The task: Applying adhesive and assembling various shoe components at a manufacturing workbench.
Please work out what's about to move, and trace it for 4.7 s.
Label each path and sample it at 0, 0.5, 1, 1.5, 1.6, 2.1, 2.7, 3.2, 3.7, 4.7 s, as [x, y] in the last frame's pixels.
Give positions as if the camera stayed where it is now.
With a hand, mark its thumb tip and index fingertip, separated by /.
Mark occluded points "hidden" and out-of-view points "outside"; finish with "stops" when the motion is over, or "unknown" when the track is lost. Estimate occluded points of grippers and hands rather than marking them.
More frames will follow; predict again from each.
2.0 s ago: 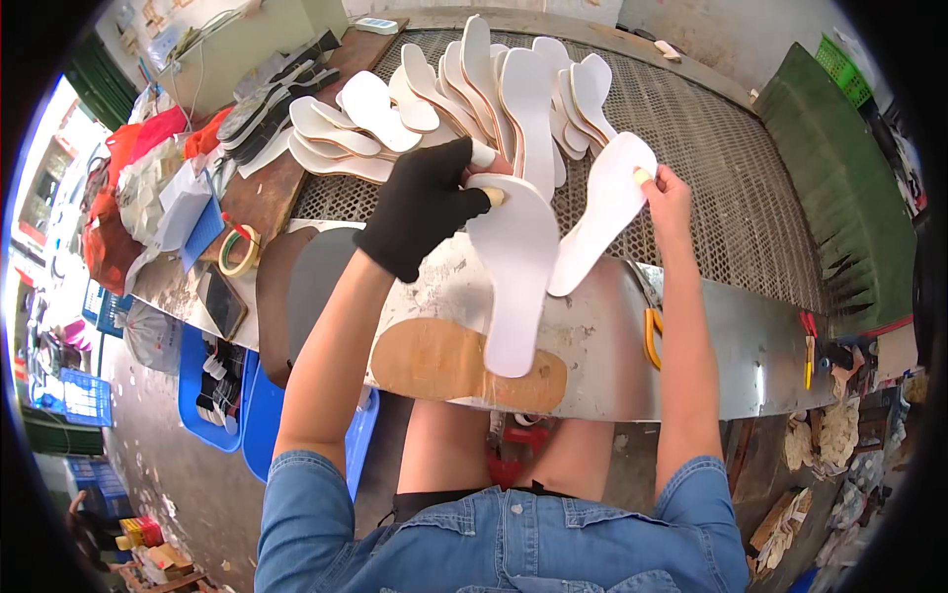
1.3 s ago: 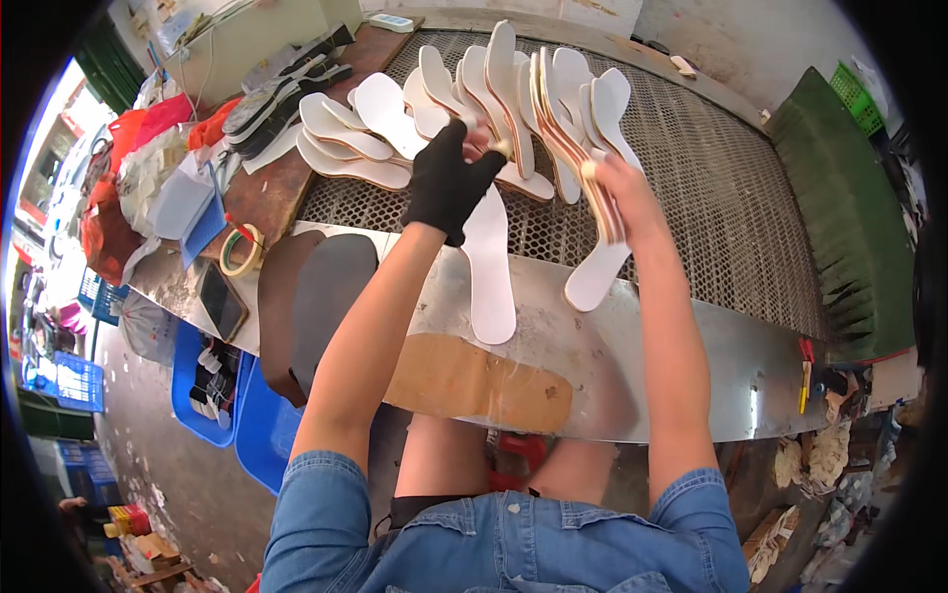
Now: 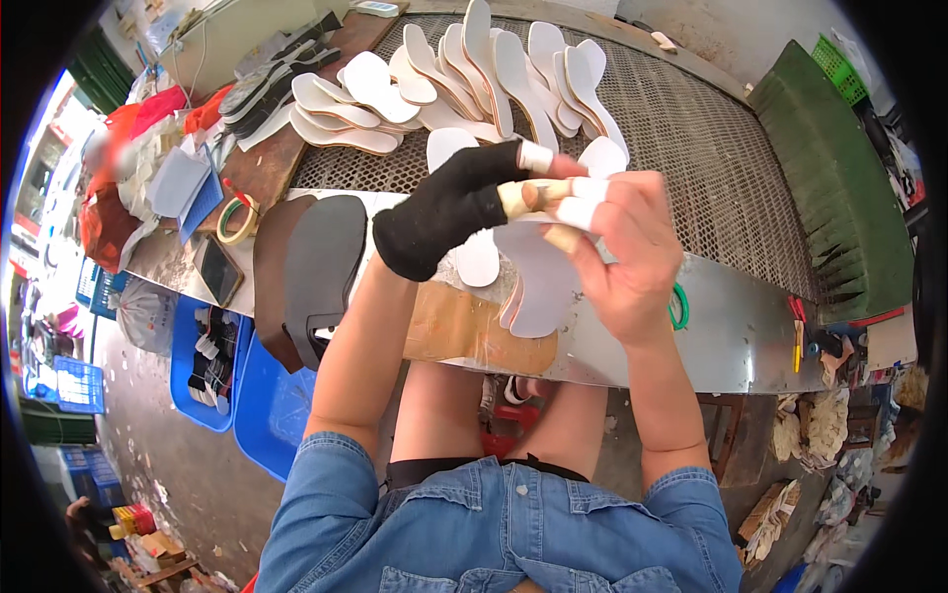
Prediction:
small stack of white insoles: [530, 279] [504, 215] [487, 200] [472, 242] [472, 242] [472, 242] [472, 242] [472, 242] hidden hidden
white insole: [548, 274] [508, 377] [575, 191] [546, 202] stops
white insole: [481, 59] [481, 59] [481, 59] [486, 55] [474, 50] [464, 129] [472, 224] stops
white insole with printed tan underside: [518, 86] [518, 86] [518, 86] [520, 58] [516, 55] [591, 64] [565, 241] [575, 234] stops
stack of grey leather pieces: [323, 274] [323, 274] [323, 274] [323, 274] [323, 274] [323, 274] [330, 261] [335, 272] [344, 279] [390, 282]
left hand: [521, 188]/[558, 170] [463, 131]/[466, 129] [471, 100]/[461, 107] [503, 101]/[478, 102] [492, 77]/[472, 81] [449, 171]/[457, 170] [331, 250]/[313, 242] [318, 253]/[291, 242] [312, 268]/[319, 237] [366, 298]/[359, 279]
right hand: [558, 226]/[573, 213] [584, 331]/[591, 307] [594, 120]/[591, 107] [538, 118]/[549, 115] [538, 103]/[549, 103] [638, 136]/[654, 137] [578, 337]/[584, 334] [481, 387]/[486, 384] [455, 398]/[458, 392] [433, 348]/[438, 343]

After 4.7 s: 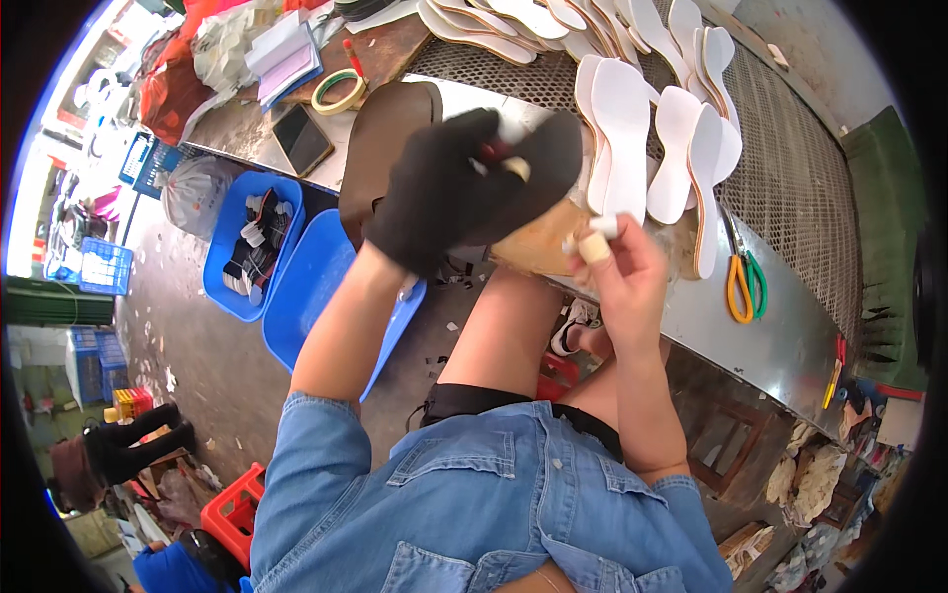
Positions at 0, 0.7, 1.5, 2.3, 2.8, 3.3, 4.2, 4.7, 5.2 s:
white insole with printed tan underside: [705, 190] [705, 190] [705, 190] [709, 174] [765, 262] [681, 254] [649, 277] [673, 219] [658, 224]
stack of grey leather pieces: [518, 178] [489, 199] stops
grey-backed brown leather piece: hidden [624, 249] [375, 222] [474, 198] stops
brown leather insole cover with grey back: hidden [663, 260] [766, 418] [622, 288] [620, 251] [629, 255] [648, 250] [645, 196] [652, 206]
left hand: [516, 175]/[513, 153] [623, 312]/[626, 283] [350, 163]/[373, 139] [602, 244]/[617, 240] [617, 195]/[623, 200] [620, 208]/[637, 218] [627, 215]/[643, 217] [642, 249]/[656, 231] [633, 272]/[649, 247]
right hand: [580, 245]/[581, 244] [650, 302]/[648, 286] [824, 419]/[820, 394] [705, 182]/[719, 179] [786, 284]/[775, 249] [710, 293]/[701, 249] [670, 325]/[670, 293] [700, 308]/[685, 296] [682, 307]/[673, 296]

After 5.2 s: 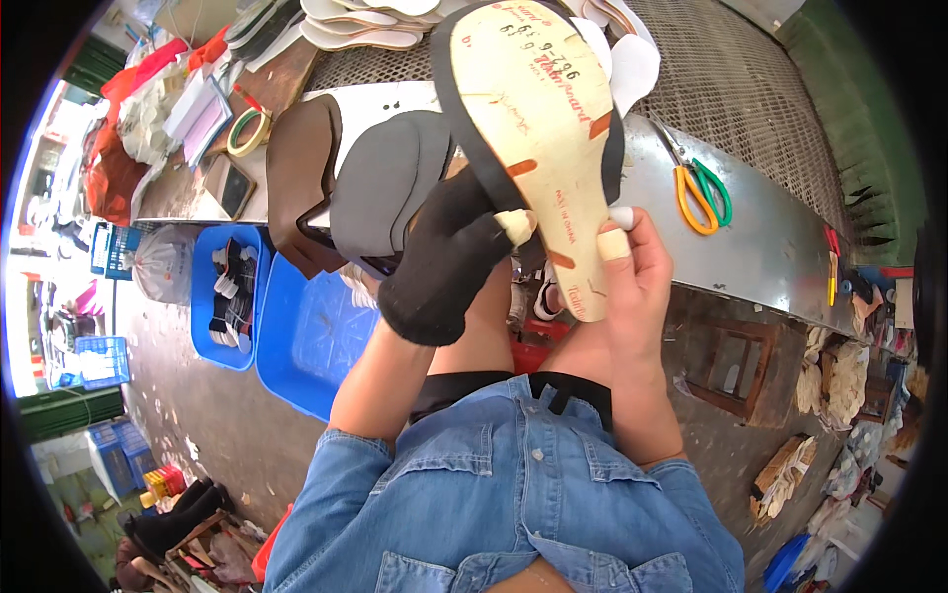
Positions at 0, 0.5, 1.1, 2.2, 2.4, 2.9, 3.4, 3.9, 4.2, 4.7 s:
white insole with printed tan underside: [545, 148] [594, 168] [610, 195] [603, 198] [611, 196] [593, 263] [584, 183] [584, 192] [578, 197] [609, 241]
brown leather insole cover with grey back: [526, 130] [591, 149] [609, 170] [598, 183] [604, 184] [596, 239] [577, 205] [605, 217] [601, 230] [619, 274]
left hand: [515, 205]/[534, 174] [560, 229]/[556, 193] [579, 266]/[547, 248] [546, 171]/[570, 166] [578, 201]/[582, 182] [567, 269]/[563, 217] [566, 204]/[563, 187] [575, 203]/[580, 178] [564, 195]/[555, 130] [583, 244]/[587, 155]
right hand: [603, 229]/[593, 221] [620, 229]/[612, 176] [639, 217]/[624, 166] [623, 228]/[612, 193] [624, 233]/[612, 193] [634, 269]/[622, 232] [612, 200]/[628, 212] [627, 186]/[592, 197] [595, 242]/[595, 193] [706, 234]/[718, 197]

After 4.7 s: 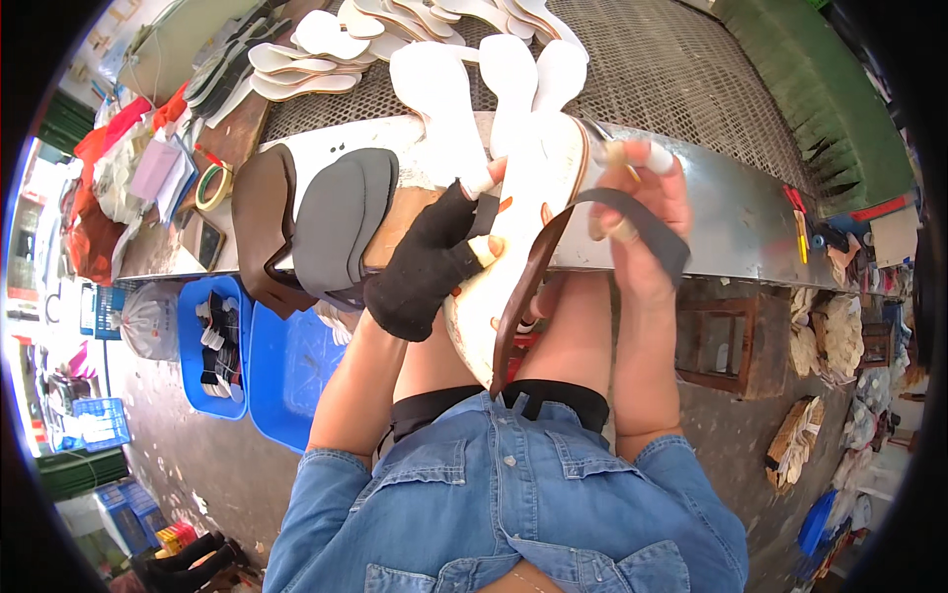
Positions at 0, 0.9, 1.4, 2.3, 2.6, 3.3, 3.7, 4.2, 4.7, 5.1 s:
white insole with printed tan underside: [518, 237] [515, 265] [440, 165] [439, 197] [456, 196] [502, 196] [496, 195] [506, 217] [507, 221] [512, 225]
brown leather insole cover with grey back: [539, 267] [524, 294] [448, 206] [481, 174] [505, 172] [511, 247] [501, 269] [514, 288] stops
left hand: [502, 246]/[501, 163] [471, 251]/[499, 192] [432, 173]/[438, 146] [461, 238]/[464, 166] [456, 255]/[465, 188] [490, 203]/[481, 157] [481, 194]/[482, 178] [487, 206]/[474, 212] [489, 204]/[478, 195] [496, 211]/[488, 193]
right hand: [614, 212]/[624, 174] [627, 202]/[633, 182] [582, 234]/[589, 215] [532, 255]/[540, 239] [502, 271]/[510, 261] [533, 192]/[539, 180] [503, 234]/[505, 224] [543, 182]/[556, 187] [536, 208]/[544, 204] [506, 197]/[519, 186]

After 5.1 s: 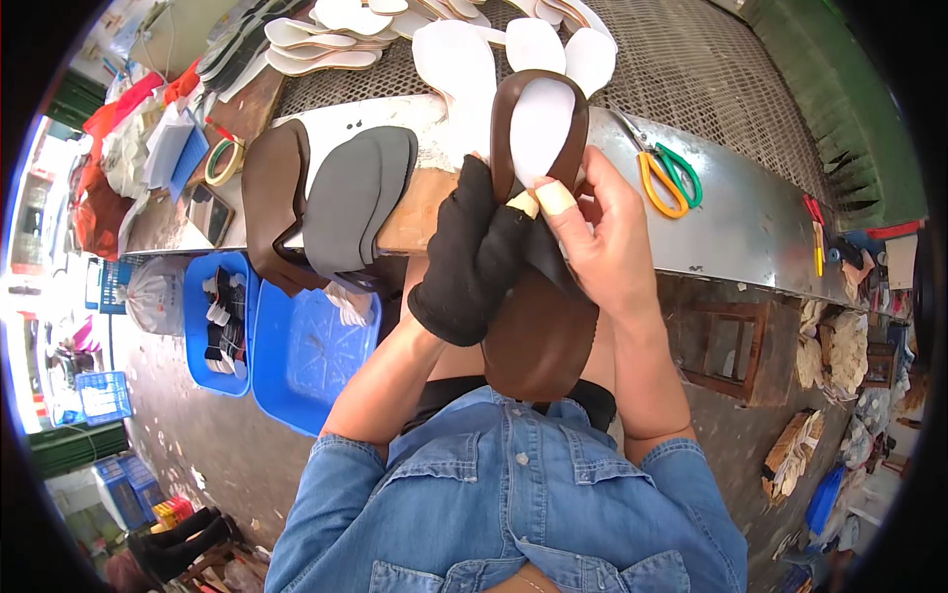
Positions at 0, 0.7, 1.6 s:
white insole with printed tan underside: [539, 215] [512, 265] [430, 293]
brown leather insole cover with grey back: [539, 282] [503, 302] [402, 310]
left hand: [523, 199]/[515, 179] [527, 230]/[518, 194] [520, 302]/[492, 207]
right hand: [535, 185]/[548, 174] [572, 219]/[565, 216] [553, 191]/[538, 202]

